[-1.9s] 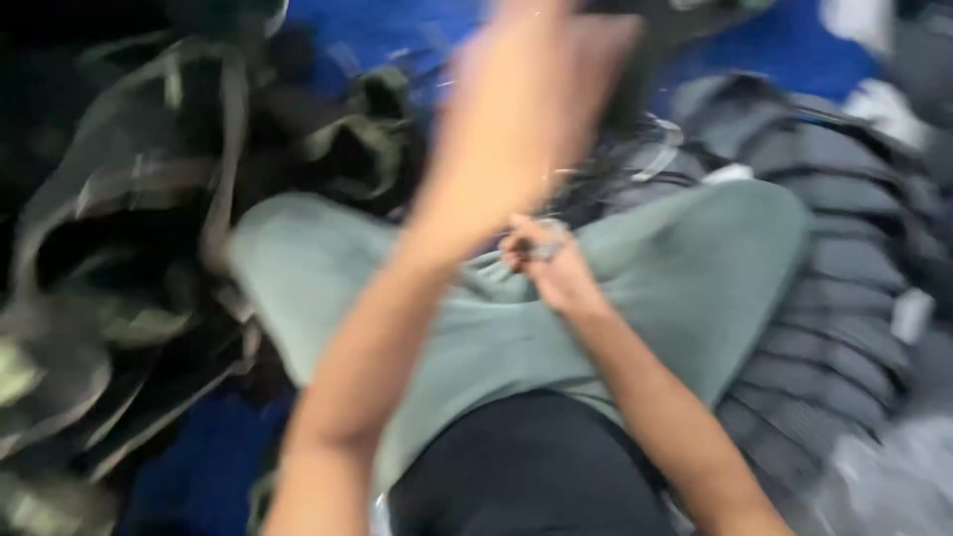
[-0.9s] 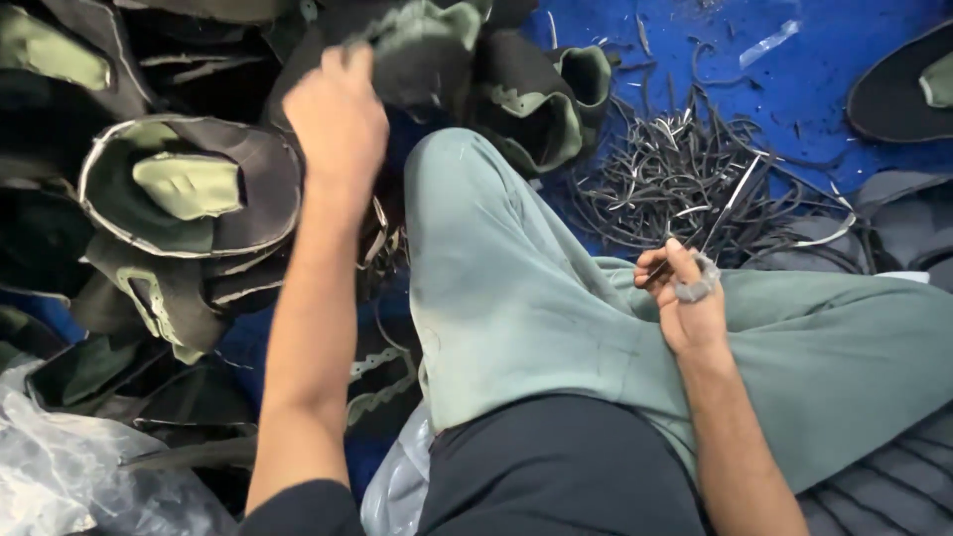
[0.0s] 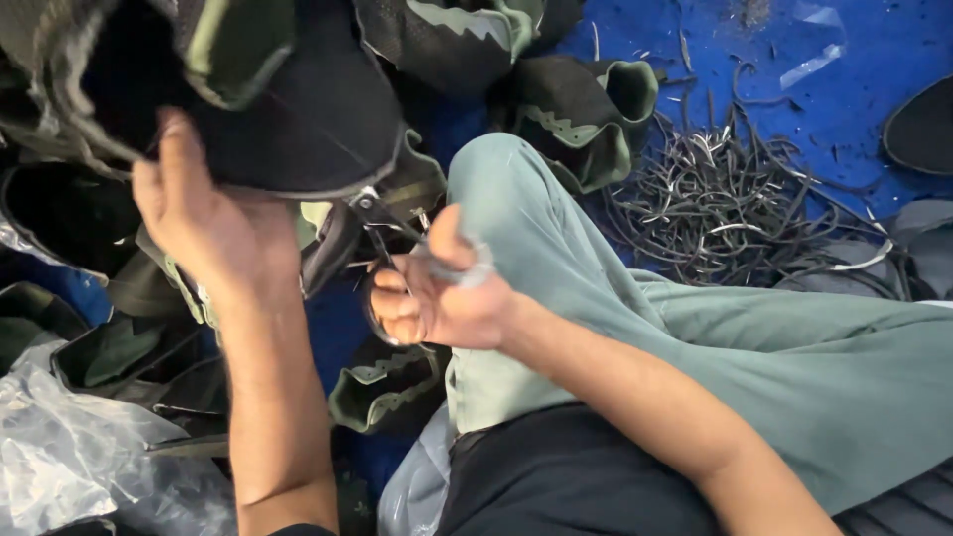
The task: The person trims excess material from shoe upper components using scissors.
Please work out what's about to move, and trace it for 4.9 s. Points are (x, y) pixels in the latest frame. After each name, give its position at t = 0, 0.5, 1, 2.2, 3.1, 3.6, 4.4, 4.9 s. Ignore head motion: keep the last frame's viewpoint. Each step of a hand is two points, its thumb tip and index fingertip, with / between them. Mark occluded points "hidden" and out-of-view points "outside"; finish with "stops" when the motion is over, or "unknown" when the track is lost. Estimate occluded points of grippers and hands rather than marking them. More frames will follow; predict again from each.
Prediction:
black-handled scissors: (372, 216) (403, 268) (538, 260) (577, 320) (534, 311) (527, 301) (527, 302) (530, 309)
black and green shoe upper: (231, 92) (180, 168) (248, 262) (513, 206) (513, 213) (527, 215) stops
left hand: (163, 127)/(158, 95) (121, 235)/(122, 189) (236, 304)/(235, 295) (491, 270)/(483, 262) (460, 261)/(455, 264) (444, 219)/(438, 180) (397, 216)/(387, 192) (414, 190)/(409, 194)
right hand: (456, 220)/(419, 294) (457, 296)/(412, 347) (568, 324)/(535, 332) (597, 402)/(603, 400) (594, 366)/(583, 389) (573, 354)/(577, 372) (558, 360)/(567, 372) (569, 369)/(573, 384)

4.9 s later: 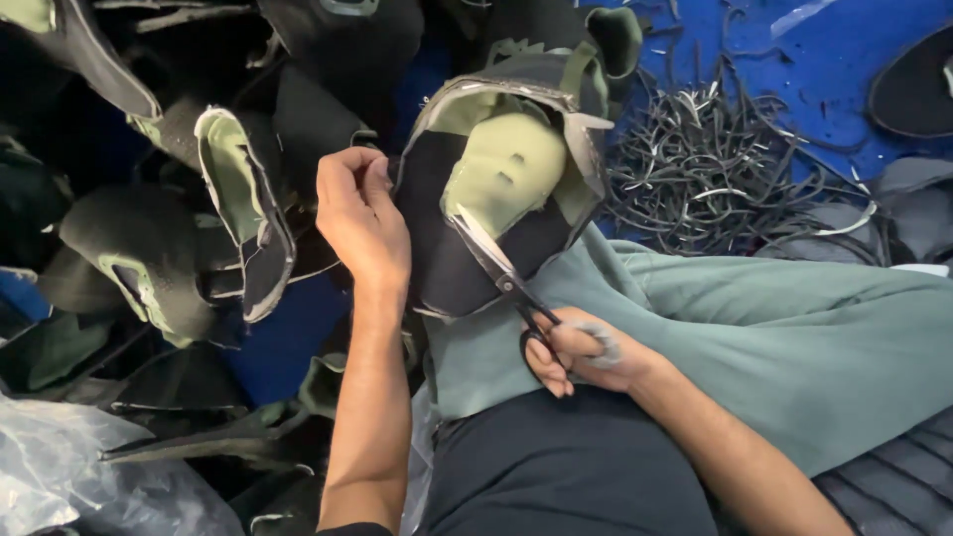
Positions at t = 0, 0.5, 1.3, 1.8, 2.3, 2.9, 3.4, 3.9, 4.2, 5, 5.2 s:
black-handled scissors: (508, 283) (494, 286) (608, 342) (567, 293) (542, 280) (537, 280) (520, 267) (527, 280) (535, 313) (547, 287) (546, 264)
black and green shoe upper: (499, 182) (503, 179) (497, 121) (502, 172) (508, 172) (514, 174) (511, 179) (527, 180) (505, 178) (510, 188) (519, 206)
left hand: (379, 155)/(372, 160) (366, 172)/(369, 178) (420, 262)/(443, 234) (479, 248)/(440, 198) (467, 206)/(461, 206) (456, 198)/(446, 193) (434, 203)/(430, 204) (438, 202)/(437, 167) (581, 230)/(571, 201) (445, 203)/(413, 165) (464, 244)/(440, 208)
right hand: (548, 345)/(552, 358) (541, 340)/(532, 340) (648, 421)/(597, 390) (623, 360)/(589, 368) (605, 322)/(583, 352) (608, 335)/(572, 356) (574, 322)/(560, 341) (559, 342)/(559, 354) (544, 345)/(550, 360) (603, 348)/(568, 365) (613, 333)/(579, 345)

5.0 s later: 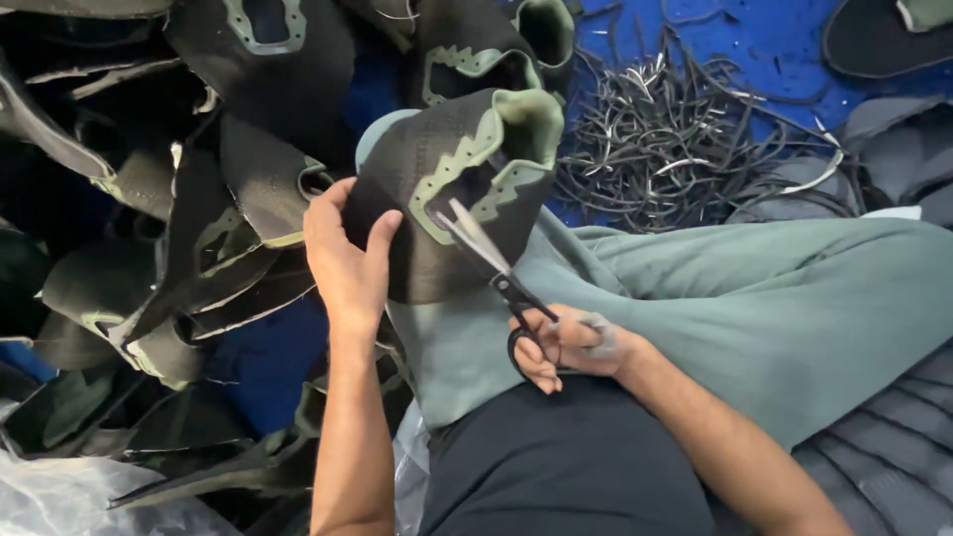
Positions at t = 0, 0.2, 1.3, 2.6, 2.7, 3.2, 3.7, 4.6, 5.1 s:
black-handled scissors: (503, 283) (501, 260) (595, 212) (585, 215) (581, 223) (557, 241) (596, 218) (610, 183) (663, 150)
black and green shoe upper: (454, 191) (460, 208) (470, 216) (460, 212) (452, 225) (434, 228) (440, 226) (457, 197) hidden
left hand: (394, 216)/(354, 185) (415, 253)/(385, 222) (430, 258)/(413, 222) (391, 233)/(371, 209) (381, 242)/(359, 208) (369, 239)/(350, 200) (372, 233)/(354, 196) (380, 199)/(373, 151) (694, 239)/(716, 187)
right hand: (562, 335)/(539, 355) (573, 318)/(548, 334) (531, 268)/(542, 250) (531, 279)/(540, 262) (532, 286)/(541, 282) (542, 312)/(592, 274) (563, 275)/(610, 252) (577, 227)/(604, 242) (646, 210)/(634, 190)

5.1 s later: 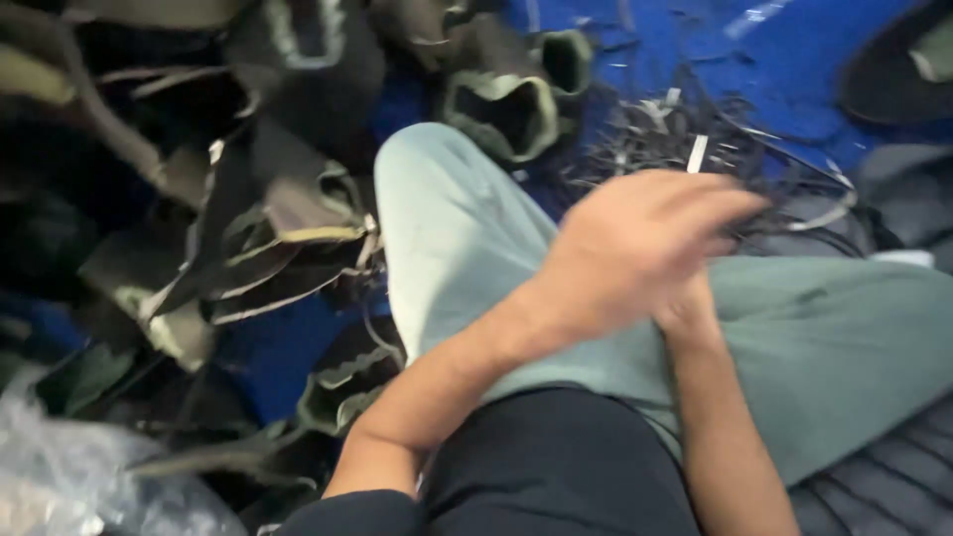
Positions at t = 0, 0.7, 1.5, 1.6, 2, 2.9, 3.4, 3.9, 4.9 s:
black-handled scissors: (695, 164) (694, 198) (437, 306) (434, 303) (481, 282) (417, 265) (363, 273) (381, 279) (335, 267)
black and green shoe upper: (305, 63) (305, 63) (305, 63) (305, 63) (310, 148) (88, 173) (109, 187) (127, 193) (204, 153)
black and green shoe upper: (305, 186) (285, 161) (187, 289) (215, 277) (317, 196) stops
left hand: (718, 252)/(746, 200) (351, 186)/(231, 161) (170, 262)/(151, 241) (204, 264)/(196, 250) (328, 174)/(226, 140) (143, 249)/(67, 243) (153, 281)/(74, 273) (180, 285)/(89, 285) (156, 250)/(96, 221)
right hand: (672, 223)/(662, 201) (659, 223)/(642, 242) (471, 397)/(479, 373) (472, 391)/(476, 371) (494, 353)/(496, 349) (444, 322)/(479, 286) (390, 336)/(425, 279) (404, 353)/(441, 292) (396, 269)/(383, 330)

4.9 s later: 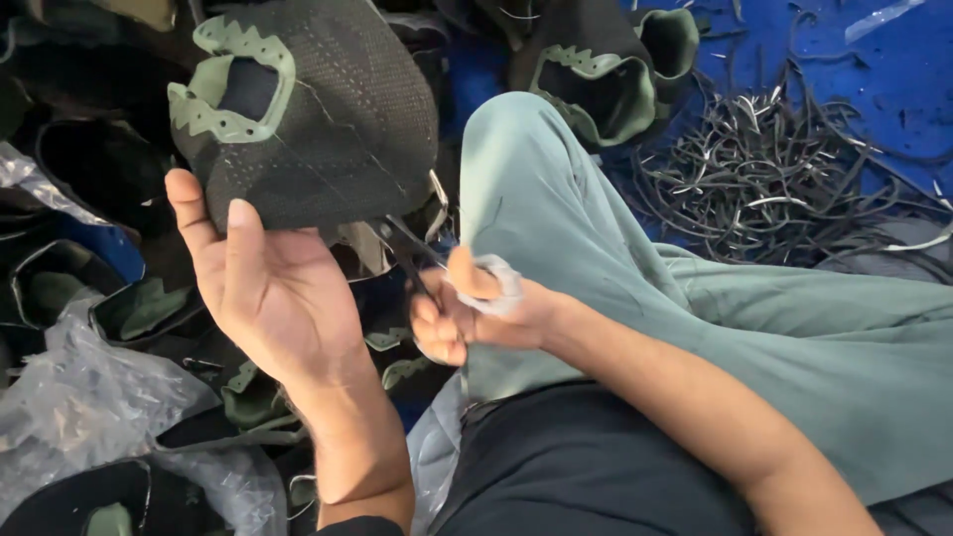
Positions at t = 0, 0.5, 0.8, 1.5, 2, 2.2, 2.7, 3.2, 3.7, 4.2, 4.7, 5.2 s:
black-handled scissors: (405, 250) (707, 241) (598, 307) (574, 322) (573, 311) (551, 293) (575, 291) (637, 297) (647, 289) (622, 296) (596, 308) (575, 320)
black and green shoe upper: (305, 116) (536, 182) (555, 199) (545, 196) (556, 197) (552, 194) (544, 203) (556, 224) (572, 211) (580, 206) (578, 204) (572, 211)
left hand: (238, 210)/(182, 172) (422, 228)/(434, 200) (465, 187)/(488, 169) (500, 262)/(486, 260) (481, 244)/(472, 232) (473, 239)/(471, 239) (459, 250)/(423, 209) (466, 262)/(448, 244) (494, 307)/(509, 289) (509, 275)/(491, 243) (527, 271)/(527, 244) (508, 247)/(501, 248)
right hand: (470, 260)/(442, 320) (690, 300)/(655, 308) (617, 397)/(602, 380) (652, 376)/(615, 391) (627, 370)/(610, 383) (597, 374)/(592, 367) (618, 368)/(595, 360) (676, 375)/(620, 346) (658, 376)/(632, 364) (661, 371)/(628, 378) (662, 364)/(624, 383) (624, 380)/(619, 390)

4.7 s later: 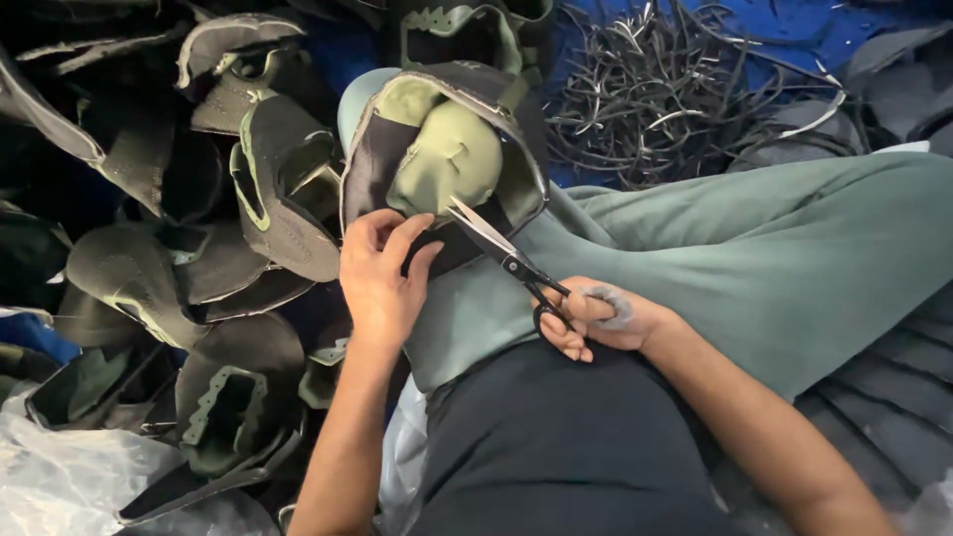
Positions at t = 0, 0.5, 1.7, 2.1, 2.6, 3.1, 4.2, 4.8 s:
black-handled scissors: (514, 264) (501, 280) (468, 264) (467, 264) (449, 274) (480, 259) (434, 222) (556, 188)
black and green shoe upper: (444, 164) (443, 173) (444, 180) (452, 189) (446, 193) (458, 181) (448, 184) (437, 204)
left hand: (436, 245)/(424, 218) (408, 227)/(400, 229) (356, 209)/(344, 200) (347, 218)/(350, 220) (320, 222)/(311, 212) (353, 192)/(350, 190) (339, 215)/(342, 219) (365, 205)/(342, 192)
right hand: (584, 301)/(564, 329) (561, 326)/(561, 337) (518, 318)/(529, 324) (523, 310)/(523, 321) (530, 300)/(506, 335) (551, 300)/(516, 326) (477, 271)/(482, 293) (553, 245)/(607, 228)

